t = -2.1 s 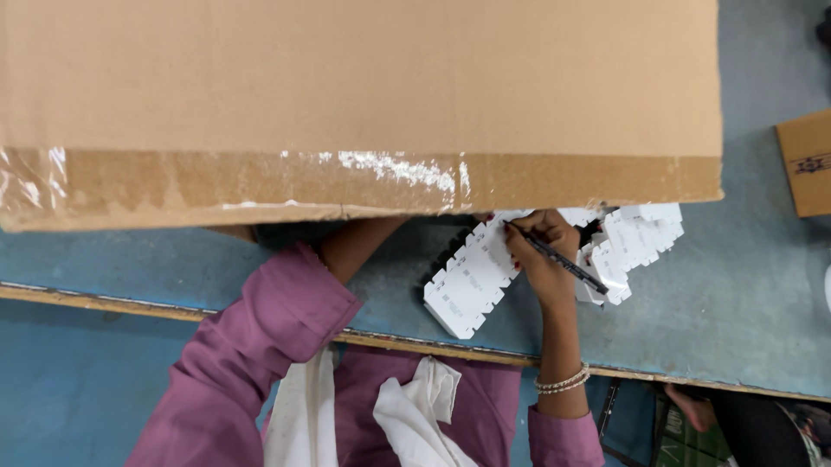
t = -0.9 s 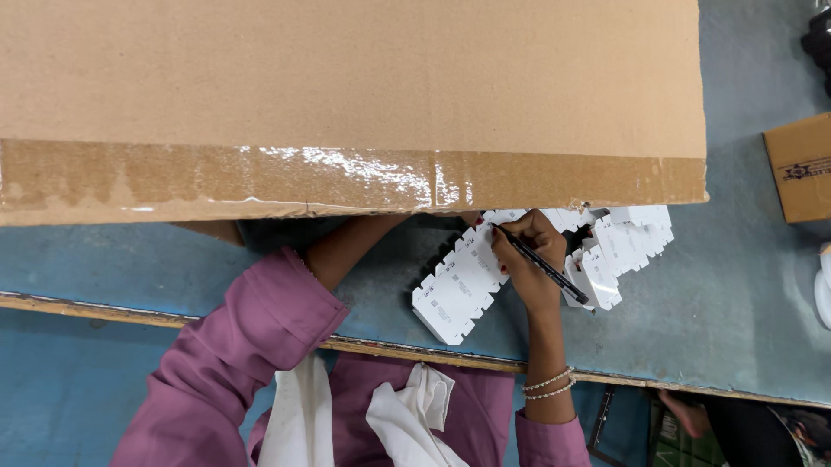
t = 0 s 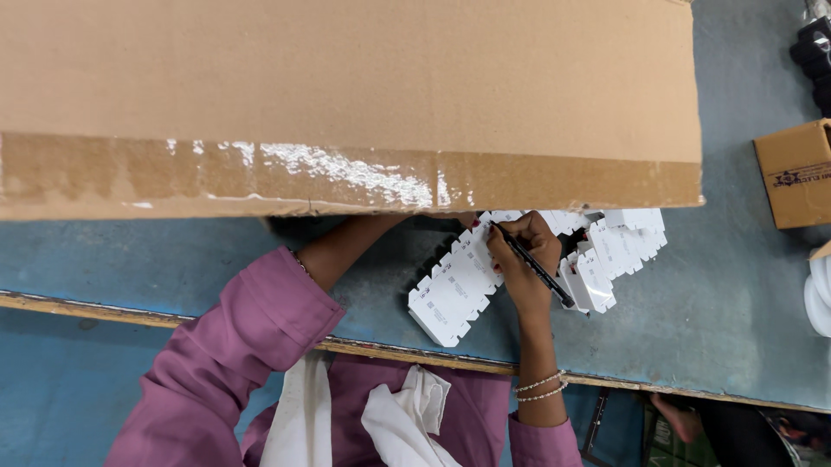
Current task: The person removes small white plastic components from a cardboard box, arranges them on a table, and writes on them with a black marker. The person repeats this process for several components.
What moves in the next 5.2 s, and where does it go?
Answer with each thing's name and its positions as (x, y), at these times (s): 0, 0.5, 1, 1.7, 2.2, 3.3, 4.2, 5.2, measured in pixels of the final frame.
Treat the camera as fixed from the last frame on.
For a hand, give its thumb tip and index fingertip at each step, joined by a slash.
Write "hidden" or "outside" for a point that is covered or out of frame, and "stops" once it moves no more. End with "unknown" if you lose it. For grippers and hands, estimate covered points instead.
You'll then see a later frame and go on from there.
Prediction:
black marker pen: (532, 265) (559, 262) (554, 249) (554, 246) (559, 246) (580, 246) (556, 231) (511, 216)
left hand: (466, 186)/(466, 159) (467, 183)/(469, 154) (471, 180)/(473, 149) (471, 180)/(474, 149) (469, 180)/(473, 147) (470, 179)/(475, 142) (473, 209)/(488, 202) (481, 187)/(482, 186)
right hand: (493, 230)/(504, 237) (512, 232)/(516, 233) (507, 228)/(507, 225) (507, 220)/(508, 230) (511, 217)/(511, 225) (529, 210)/(538, 212) (518, 225)/(555, 203) (510, 226)/(531, 184)

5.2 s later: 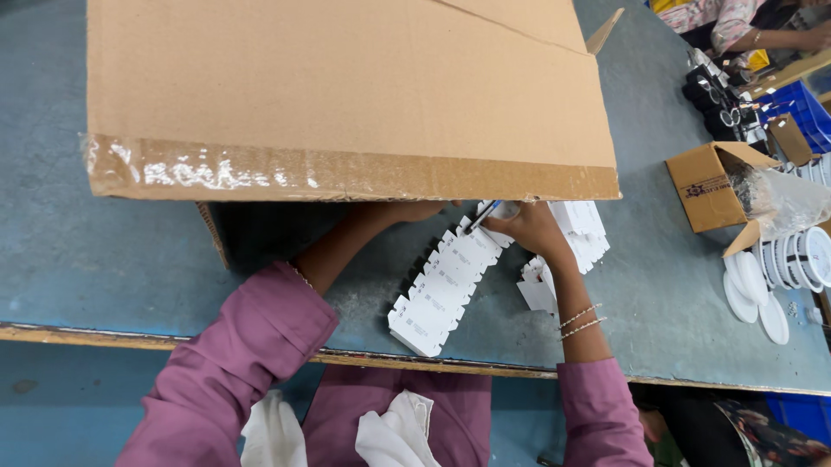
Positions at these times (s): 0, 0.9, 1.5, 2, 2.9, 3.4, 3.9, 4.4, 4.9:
black marker pen: (482, 217) (590, 242) (519, 262) (533, 254) (513, 269) (493, 285) (519, 284) (498, 299) (493, 299)
small white plastic component: hidden (512, 248) (512, 248) (510, 244) (475, 259) (461, 258) (445, 250) stops
left hand: (455, 191)/(456, 191) (444, 182)/(443, 143) (445, 182)/(445, 142) (428, 163)/(411, 126) (431, 170)/(412, 137) (432, 168)/(412, 137) (434, 170)/(415, 141) stops
right hand: (482, 225)/(496, 189) (572, 200)/(547, 205) (488, 243)/(516, 239) (508, 246)/(531, 249) (488, 254)/(512, 252) (472, 263)/(493, 260) (484, 257)/(471, 262) (448, 277)/(456, 274) (444, 273)/(452, 270)

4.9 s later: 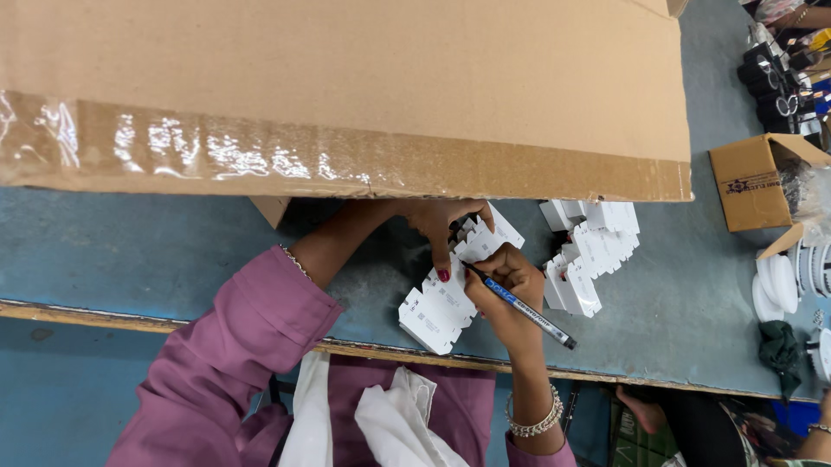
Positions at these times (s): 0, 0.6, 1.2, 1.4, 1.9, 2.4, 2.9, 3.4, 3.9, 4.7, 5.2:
black marker pen: (521, 306) (520, 304) (517, 305) (518, 309) (516, 306) (534, 287) (529, 288) (534, 288) (527, 283) (527, 283) (589, 351)
left hand: (467, 152)/(449, 120) (460, 151)/(442, 121) (462, 149)/(444, 122) (462, 149)/(444, 122) (465, 150)/(445, 125) (459, 152)/(439, 130) (453, 150)/(432, 131) (460, 151)/(439, 133) (443, 148)/(422, 133) (452, 149)/(431, 139) (497, 181)/(516, 217)
right hand: (469, 272)/(477, 270) (470, 270)/(478, 269) (471, 270)/(481, 272) (472, 270)/(483, 272) (472, 268)/(483, 271) (487, 257)/(494, 260) (486, 257)/(494, 259) (489, 254)/(496, 259) (488, 251)/(497, 255) (488, 250)/(497, 256) (559, 292)/(561, 284)

